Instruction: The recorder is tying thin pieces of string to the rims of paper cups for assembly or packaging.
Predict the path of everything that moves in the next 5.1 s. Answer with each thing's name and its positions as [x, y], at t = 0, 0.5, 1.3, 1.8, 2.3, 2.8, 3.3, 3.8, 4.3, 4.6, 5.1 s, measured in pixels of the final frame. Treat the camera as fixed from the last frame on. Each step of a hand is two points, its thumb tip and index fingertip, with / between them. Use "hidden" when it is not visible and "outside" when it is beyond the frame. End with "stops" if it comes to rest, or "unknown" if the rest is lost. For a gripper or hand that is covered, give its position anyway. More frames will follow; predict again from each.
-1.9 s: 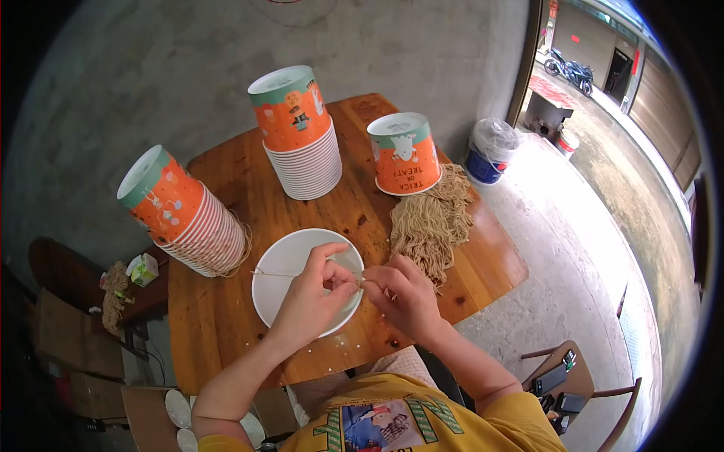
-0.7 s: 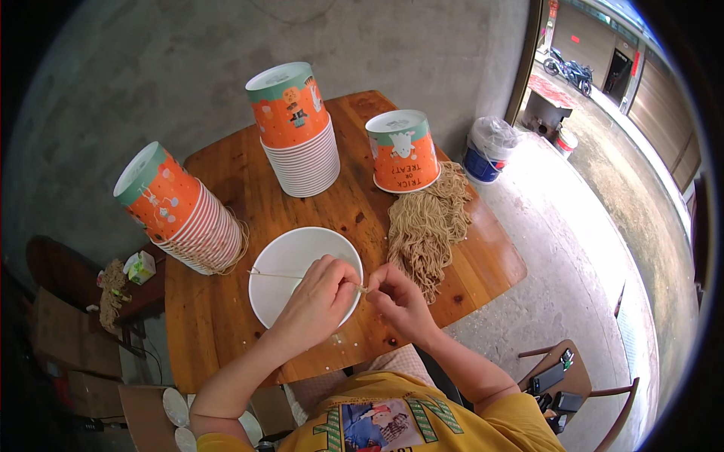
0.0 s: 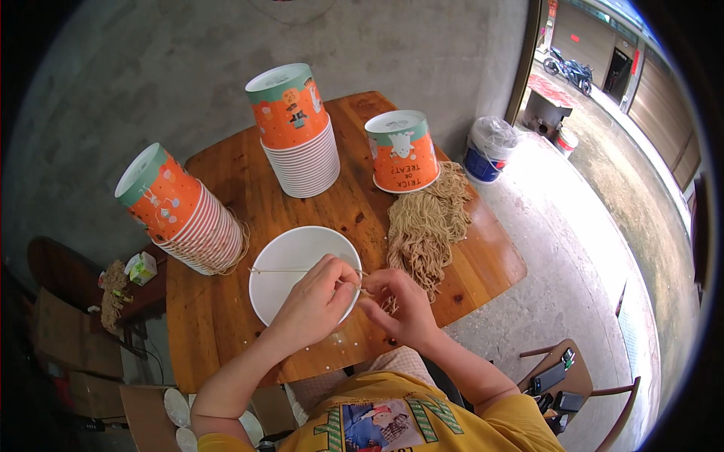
orange Halloween paper cup: [302, 277] [302, 277] [302, 277] [302, 277] [290, 272] [294, 271] [305, 262] [305, 257] [188, 245] [110, 186] [125, 167]
thin piece of twine: [299, 271] [300, 267] [298, 264] [319, 279] [311, 282] [306, 282] [319, 285] [339, 248] [240, 197] [173, 160] [107, 219]
left hand: [351, 286]/[350, 281] [347, 282]/[346, 279] [341, 281]/[340, 278] [328, 323]/[321, 308] [270, 322]/[257, 307] [319, 329]/[325, 325] [303, 306]/[304, 314] [276, 294]/[266, 272] [154, 310]/[137, 217] [118, 242]/[62, 189] [110, 174]/[87, 155]
right hand: [368, 299]/[370, 284] [365, 297]/[369, 292] [366, 310]/[369, 302] [360, 323]/[366, 313] [336, 345]/[341, 338] [330, 347]/[326, 342] [337, 362]/[320, 359] [365, 284]/[351, 261] [254, 168]/[270, 182] [199, 112]/[195, 114] [161, 149]/[161, 136]

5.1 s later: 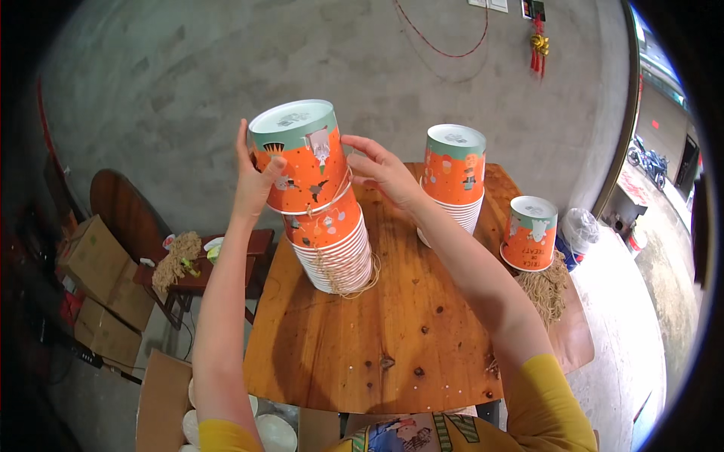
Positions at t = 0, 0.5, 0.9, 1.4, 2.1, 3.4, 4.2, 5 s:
orange Halloween paper cup: [302, 157] [309, 186] [310, 192] [319, 192] stops
orange Halloween paper cup: [529, 234] [529, 234] [529, 234] [529, 234] [527, 238] [446, 296] stops
left hand: [286, 156]/[244, 121] [290, 187]/[256, 155] [287, 196]/[267, 168] [273, 238]/[262, 215] [438, 300]/[437, 286] [491, 373]/[489, 323] [442, 375]/[446, 373] [430, 350]/[433, 340]
right hand: [351, 158]/[343, 144] [354, 190]/[348, 172] [352, 209]/[346, 191] [464, 167]/[462, 148] [518, 222]/[523, 216] [483, 365]/[483, 357] [475, 366]/[478, 360] [444, 360]/[450, 361]

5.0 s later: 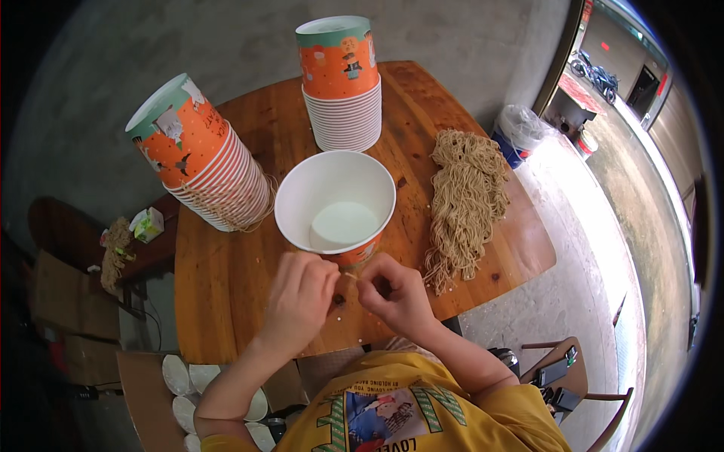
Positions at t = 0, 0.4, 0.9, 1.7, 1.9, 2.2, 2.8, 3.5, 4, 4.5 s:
orange Halloween paper cup: [336, 208] [336, 208] [341, 208] [324, 220] [321, 232] stops
thin piece of twine: [352, 277] [358, 262] [362, 261] [370, 247] [363, 246] [354, 235] [374, 248] [358, 267] [382, 249] [378, 247]
left hand: [334, 275]/[330, 264] [333, 259]/[330, 247] [341, 263]/[340, 251] [355, 238]/[348, 241] [357, 240]/[354, 241] [363, 252]/[365, 226] [371, 248]/[376, 250] [371, 243]/[374, 249] [365, 256]/[368, 237] [366, 253]/[372, 226]
right hand: [358, 285]/[365, 284] [361, 268]/[372, 271] [365, 265]/[375, 268] [377, 250]/[388, 237] [370, 250]/[376, 246] [366, 246]/[367, 249] [382, 206]/[371, 218] [370, 270]/[372, 262] [393, 249]/[400, 235] [379, 253]/[384, 249]

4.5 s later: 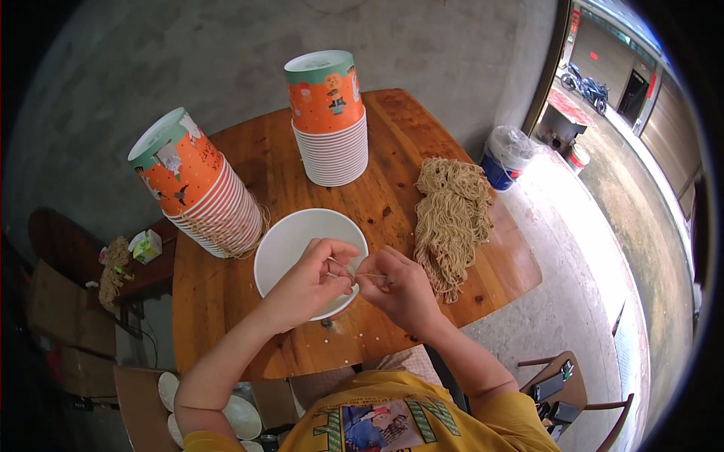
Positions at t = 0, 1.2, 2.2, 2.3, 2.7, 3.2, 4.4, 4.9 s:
thin piece of twine: [360, 275] [367, 275] [382, 294] [380, 293] [365, 277] [361, 283] [362, 286] [366, 290]
left hand: [348, 280]/[354, 255] [352, 277]/[347, 261] [355, 277]/[347, 254] [355, 278]/[347, 254] [358, 280]/[354, 254] [350, 277]/[350, 275] stops
right hand: [360, 280]/[366, 276] [365, 280]/[375, 276] [371, 273]/[370, 276] [373, 271]/[372, 276] [372, 276]/[377, 273] [369, 287]/[372, 288] [364, 296]/[369, 296] [371, 300]/[377, 293]

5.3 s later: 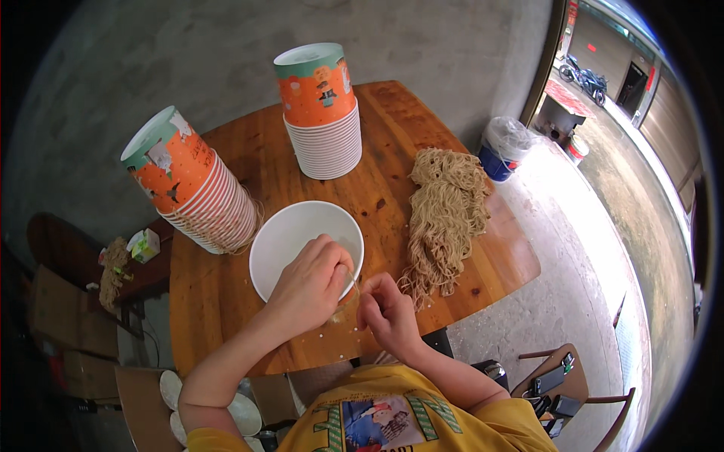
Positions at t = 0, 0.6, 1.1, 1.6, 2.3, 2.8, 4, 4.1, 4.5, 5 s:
orange Halloween paper cup: [305, 253] [305, 253] [305, 253] [305, 253] [305, 253] [305, 253] [307, 236] [315, 230] [321, 227] [311, 226]
thin piece of twine: [356, 285] [357, 289] [365, 287] [370, 283] [368, 281] [370, 284] [341, 325] [332, 327] [313, 323] [362, 286]
left hand: [343, 268]/[341, 267] [336, 266]/[341, 260] [355, 288]/[358, 279] [359, 285]/[352, 279] [360, 283]/[353, 279] [360, 286]/[356, 281] [329, 284]/[340, 286] [319, 277]/[331, 279] [305, 278]/[321, 279] [321, 270]/[310, 264]
right hand: [364, 296]/[365, 295] [362, 299]/[363, 295] [369, 297]/[375, 291] [372, 294]/[376, 280] [375, 287]/[379, 279] [378, 291]/[377, 286] [356, 352]/[355, 345] [349, 355]/[348, 348] [326, 356]/[329, 348] [426, 318]/[407, 336]

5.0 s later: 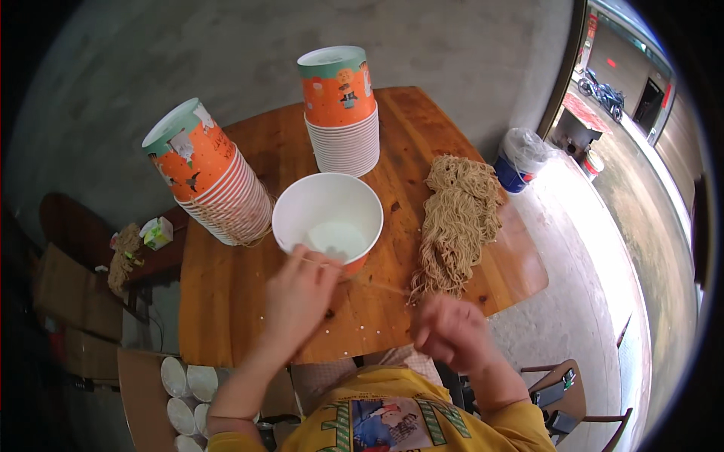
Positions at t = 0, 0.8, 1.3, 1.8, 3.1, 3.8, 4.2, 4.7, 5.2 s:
orange Halloween paper cup: [328, 223] [287, 270] [287, 270] [286, 264] [296, 250] [301, 249] [302, 248] stops
thin piece of twine: [373, 284] [339, 242] [343, 253] [345, 245] [326, 281] [328, 275] [315, 293] [333, 268] [339, 270]
left hand: [334, 266]/[324, 259] [372, 337]/[358, 326] [351, 342]/[349, 336] [296, 301]/[294, 290] [276, 283]/[281, 266] [289, 276]/[302, 265] [300, 278]/[312, 265] [311, 280]/[321, 259] [328, 282]/[339, 264]
right hand: [434, 318]/[414, 334] [395, 252]/[389, 269] [363, 344]/[354, 326] [358, 300]/[359, 298] [338, 286]/[341, 284] [343, 285]/[345, 278] [338, 294]/[336, 289] [348, 278]/[350, 273] [349, 279]/[354, 275]

